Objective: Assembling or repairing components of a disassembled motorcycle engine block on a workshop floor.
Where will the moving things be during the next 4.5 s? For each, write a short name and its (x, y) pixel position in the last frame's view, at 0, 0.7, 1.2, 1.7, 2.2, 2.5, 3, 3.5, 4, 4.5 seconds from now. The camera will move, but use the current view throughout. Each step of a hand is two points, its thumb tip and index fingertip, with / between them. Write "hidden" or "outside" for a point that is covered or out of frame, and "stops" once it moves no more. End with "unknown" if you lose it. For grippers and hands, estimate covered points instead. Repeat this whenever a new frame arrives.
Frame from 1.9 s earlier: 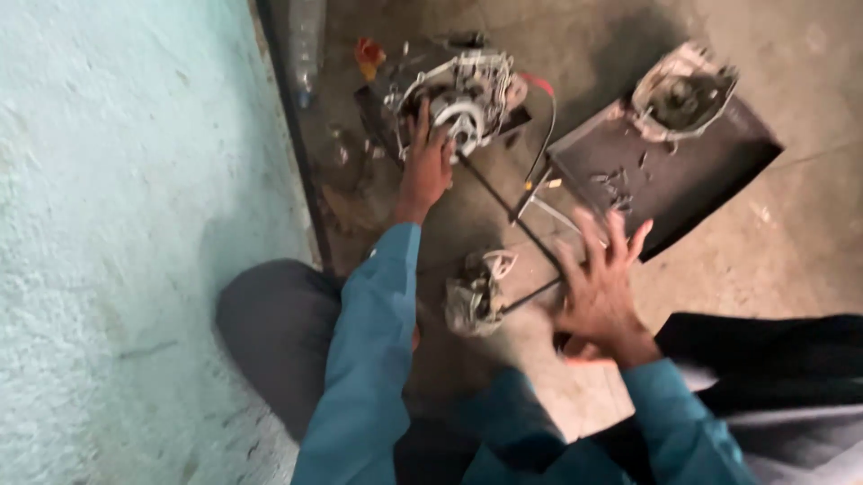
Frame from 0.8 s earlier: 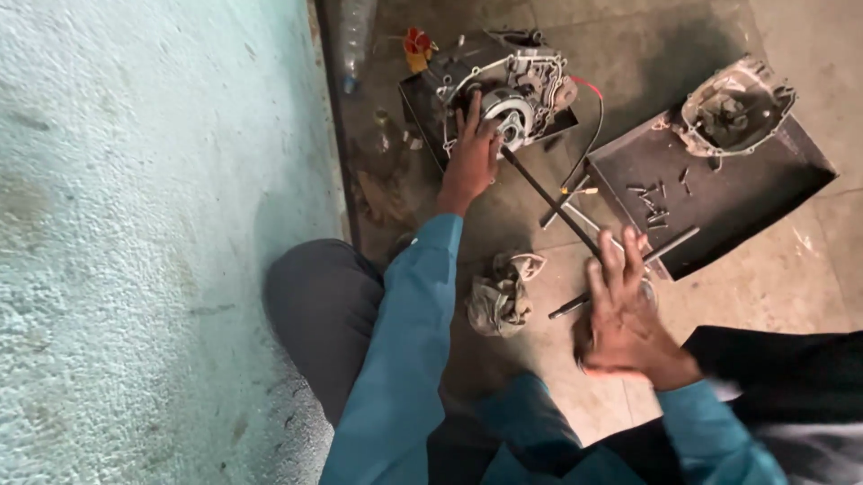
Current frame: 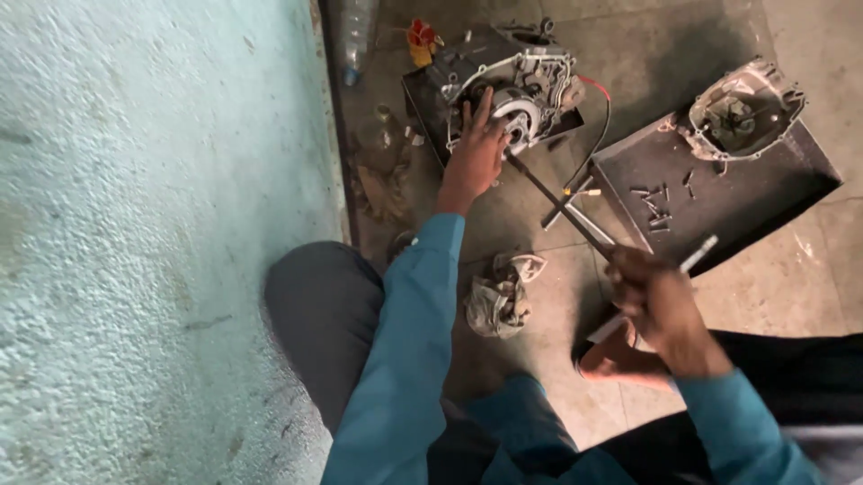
black T-handle socket wrench: (577, 222) (573, 222) (572, 214) (575, 215) (580, 210) (576, 212) (577, 225) (589, 221) (565, 216) (588, 207)
right hand: (628, 273)/(619, 256) (610, 266)/(604, 247) (619, 276)/(610, 240) (625, 267)/(608, 237) (636, 262)/(619, 234) (608, 279)/(605, 235) (628, 254)/(619, 228) (667, 265)/(647, 253) (621, 285)/(590, 237) (630, 264)/(615, 265)

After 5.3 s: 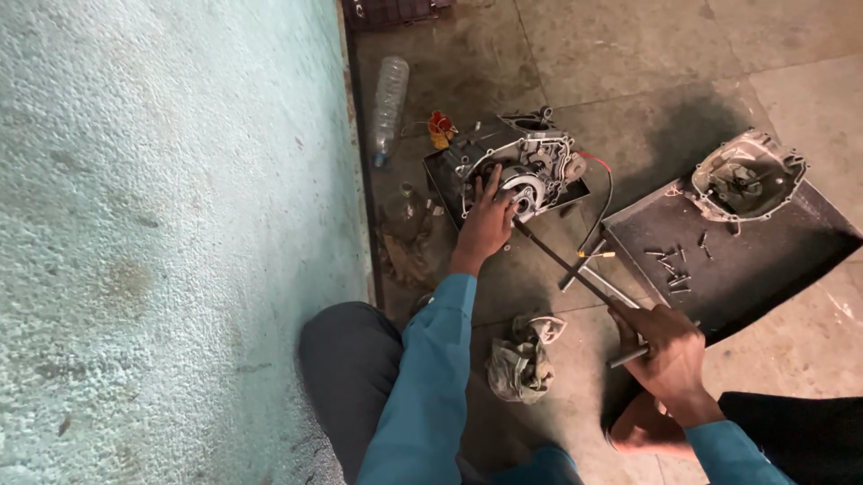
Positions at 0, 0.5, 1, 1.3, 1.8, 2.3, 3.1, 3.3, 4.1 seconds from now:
right hand: (621, 321)/(615, 303) (632, 299)/(627, 281) (634, 316)/(618, 289) (637, 315)/(616, 288) (656, 304)/(637, 296) (637, 364)/(675, 275) (621, 346)/(605, 314) (625, 329)/(613, 303) (616, 335)/(608, 296)

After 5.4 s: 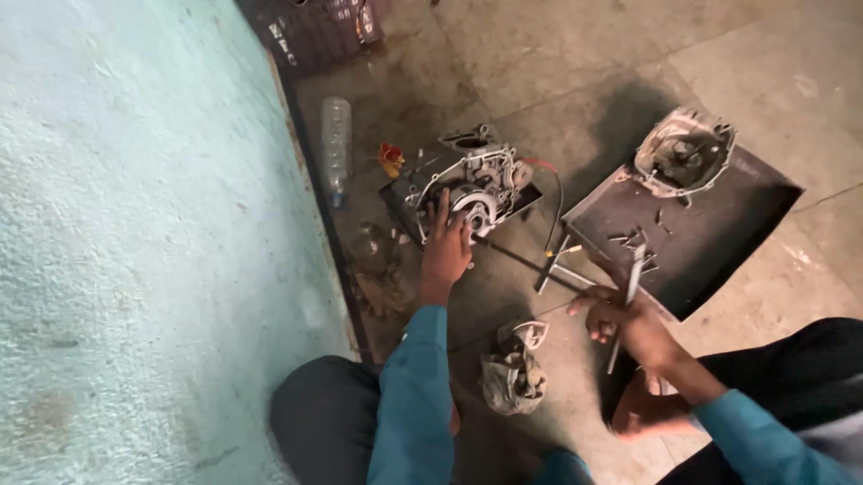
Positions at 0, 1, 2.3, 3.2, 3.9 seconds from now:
right hand: (596, 290)/(581, 268) (618, 349)/(602, 252) (628, 305)/(616, 288) (594, 304)/(585, 289) (602, 309)/(575, 281)

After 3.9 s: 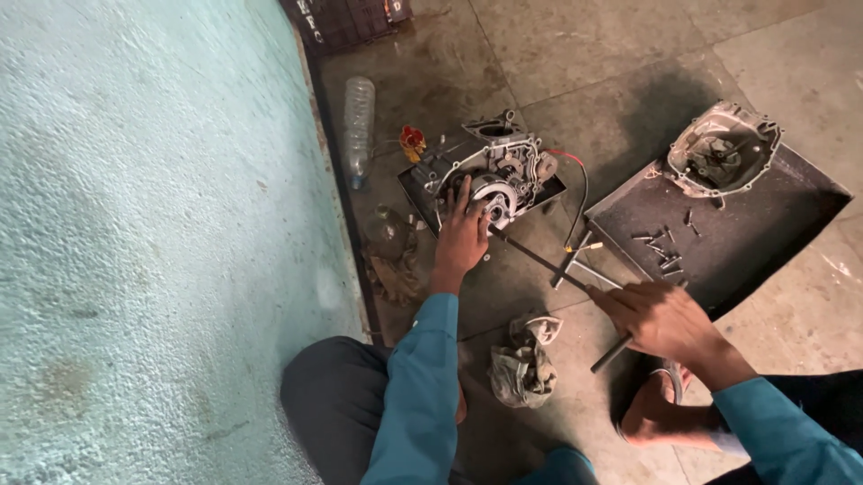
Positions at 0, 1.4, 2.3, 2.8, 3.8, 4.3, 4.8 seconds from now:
right hand: (619, 317)/(594, 286) (596, 327)/(583, 302) (607, 303)/(600, 293) (625, 336)/(712, 281) (616, 330)/(600, 285) (623, 323)/(608, 292) (609, 329)/(593, 290)

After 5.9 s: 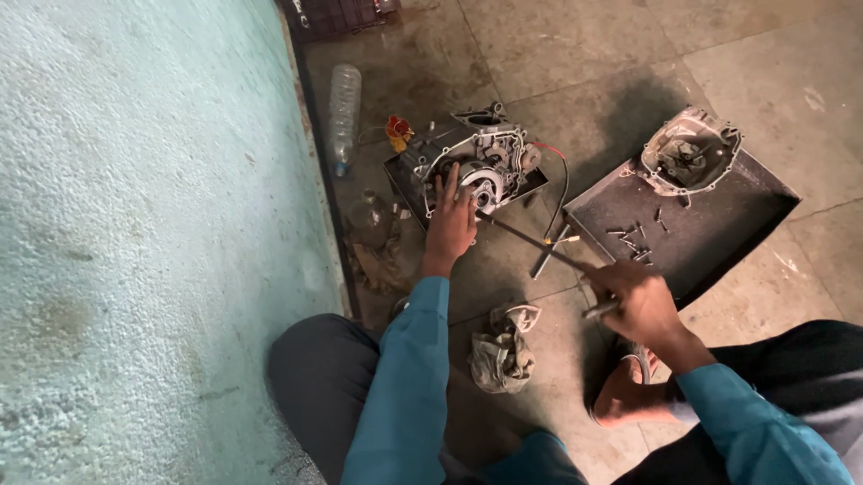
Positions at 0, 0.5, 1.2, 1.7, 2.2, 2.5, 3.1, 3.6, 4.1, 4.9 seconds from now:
black T-handle socket wrench: (553, 253) (551, 252) (544, 269) (536, 266) (544, 253) (551, 266) (540, 261) (544, 259) (544, 267) (538, 263)
right hand: (605, 297)/(585, 266) (591, 270)/(583, 263) (610, 333)/(612, 261) (572, 300)/(568, 269) (599, 275)/(581, 277) (585, 299)/(581, 282) (584, 298)/(578, 280) (590, 306)/(575, 280) (596, 317)/(569, 281) (583, 309)/(574, 287)

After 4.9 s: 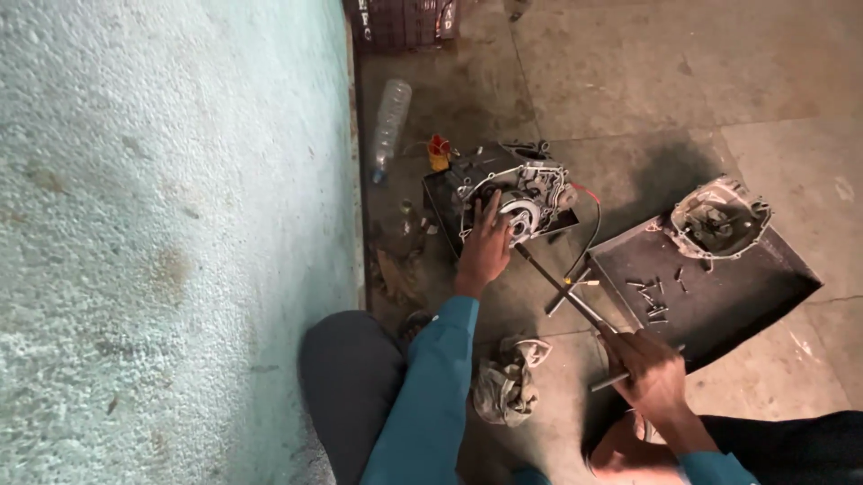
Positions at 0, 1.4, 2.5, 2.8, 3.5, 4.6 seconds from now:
black T-handle socket wrench: (572, 299) (575, 311) (589, 309) (583, 327) (595, 301) (556, 307)
left hand: (512, 230)/(508, 218) (503, 237)/(502, 226) (527, 236)/(530, 216) (510, 232)/(512, 219) (497, 229)/(497, 218) (494, 227)/(496, 214)
right hand: (612, 353)/(605, 330) (654, 336)/(641, 317) (543, 343)/(547, 301) (564, 332)/(574, 307) (601, 338)/(630, 303) (572, 367)/(573, 328)

